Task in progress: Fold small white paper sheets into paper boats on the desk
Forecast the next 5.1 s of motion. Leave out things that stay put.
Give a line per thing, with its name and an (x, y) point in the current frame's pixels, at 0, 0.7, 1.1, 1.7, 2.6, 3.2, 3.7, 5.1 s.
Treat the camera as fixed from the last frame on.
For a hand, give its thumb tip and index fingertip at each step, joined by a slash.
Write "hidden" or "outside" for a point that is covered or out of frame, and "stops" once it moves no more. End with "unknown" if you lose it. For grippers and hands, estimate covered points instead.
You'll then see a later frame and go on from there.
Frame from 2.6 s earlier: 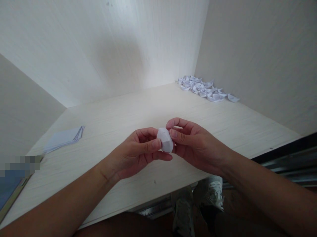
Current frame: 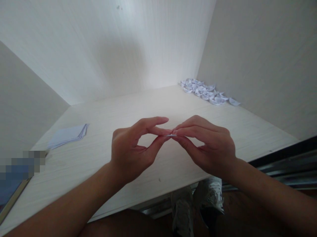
left hand: (168, 141)/(168, 119) (174, 142)/(171, 121) (173, 139)/(168, 128) (170, 133)/(164, 131) (173, 141)/(169, 131) (172, 140)/(170, 127) (171, 136)/(165, 127) (176, 142)/(173, 133)
right hand: (174, 136)/(171, 140) (171, 135)/(171, 143) (171, 135)/(174, 147) (169, 138)/(173, 144) (173, 133)/(177, 144) (171, 143)/(174, 151) (174, 136)/(175, 142) (179, 141)/(176, 132)

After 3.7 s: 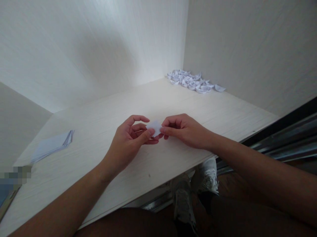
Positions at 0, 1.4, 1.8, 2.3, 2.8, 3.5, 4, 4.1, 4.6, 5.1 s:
small folded white paper: (155, 128) (159, 129) (158, 128) (155, 123) (152, 121) (150, 120) (151, 124) (151, 123) (159, 131) (158, 125)
left hand: (156, 130)/(150, 122) (161, 136)/(158, 127) (159, 134)/(157, 128) (153, 129)/(150, 128) (153, 132)/(148, 124) (149, 128)/(146, 123) (151, 129)/(147, 124) (152, 129)/(146, 120) (158, 132)/(158, 128) (153, 129)/(153, 127)
right hand: (160, 130)/(162, 136) (164, 134)/(161, 125) (160, 130)/(161, 128) (158, 127)/(159, 124) (159, 123)/(158, 127) (154, 122)/(153, 122) (150, 126)/(152, 120) (149, 126)/(151, 115) (156, 124)/(160, 131) (158, 132)/(158, 124)

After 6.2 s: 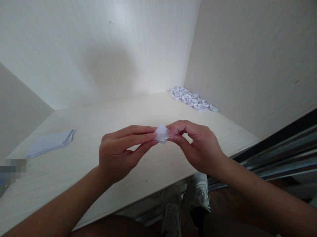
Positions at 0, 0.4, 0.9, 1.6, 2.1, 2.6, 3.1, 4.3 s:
small folded white paper: (162, 134) (160, 133) (158, 132) (155, 131) (156, 131) (157, 135) (156, 137) (157, 142)
left hand: (155, 139)/(160, 138) (154, 138)/(154, 139) (150, 135)/(152, 138) (151, 134)/(147, 129) (152, 132)/(155, 129) (154, 135)/(157, 133) (156, 136)/(155, 135) (157, 140)/(154, 132)
right hand: (169, 134)/(169, 138) (166, 133)/(168, 137) (163, 133)/(161, 129) (159, 131)/(160, 130) (163, 132)/(158, 133) (160, 131)/(160, 136) (156, 132)/(156, 135) (156, 135)/(158, 141)

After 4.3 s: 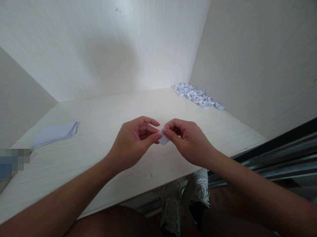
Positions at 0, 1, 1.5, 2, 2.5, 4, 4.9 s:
small folded white paper: (163, 137) (161, 138) (164, 135) (164, 131) (163, 128) (161, 130) (159, 132)
left hand: (164, 135)/(160, 127) (161, 136)/(157, 135) (166, 140)/(166, 132) (163, 132)/(162, 130) (165, 131)/(162, 127) (161, 128)/(164, 126) (162, 128)/(163, 129)
right hand: (162, 129)/(164, 136) (162, 137)/(166, 137) (164, 140)/(164, 132) (163, 133)/(163, 130) (162, 130)/(163, 131) stops

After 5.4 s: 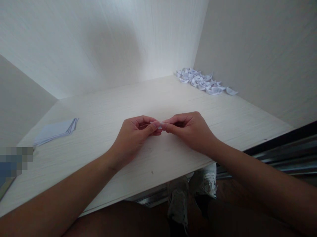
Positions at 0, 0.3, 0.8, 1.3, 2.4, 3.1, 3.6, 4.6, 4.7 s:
small folded white paper: (160, 126) (161, 128) (162, 130) (164, 125) (159, 116) (157, 117) (155, 120) (160, 120) (160, 121)
left hand: (163, 121)/(160, 125) (164, 125)/(164, 126) (166, 126)/(163, 130) (164, 125)/(165, 122) (155, 114)/(153, 114) (153, 114)/(151, 111) (152, 119)/(153, 115) (156, 121)/(155, 115) (157, 122)/(155, 116)
right hand: (159, 126)/(160, 129) (161, 126)/(163, 132) (164, 126)/(166, 134) (167, 123)/(173, 130) (162, 119)/(164, 117) (158, 120)/(160, 123) (157, 125)/(157, 126) (163, 123)/(166, 115) (163, 124)/(166, 116)

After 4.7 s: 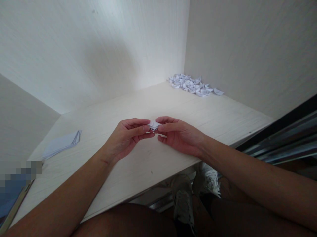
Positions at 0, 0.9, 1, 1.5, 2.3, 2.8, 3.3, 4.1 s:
left hand: (151, 126)/(149, 122) (150, 128)/(148, 121) (151, 129)/(150, 122) (151, 128)/(149, 123) (152, 130)/(149, 124) (152, 132)/(149, 126) stops
right hand: (156, 128)/(158, 120) (156, 126)/(156, 124) (156, 126)/(157, 123) (154, 130)/(155, 123) (157, 132)/(156, 124) (155, 134)/(155, 128) stops

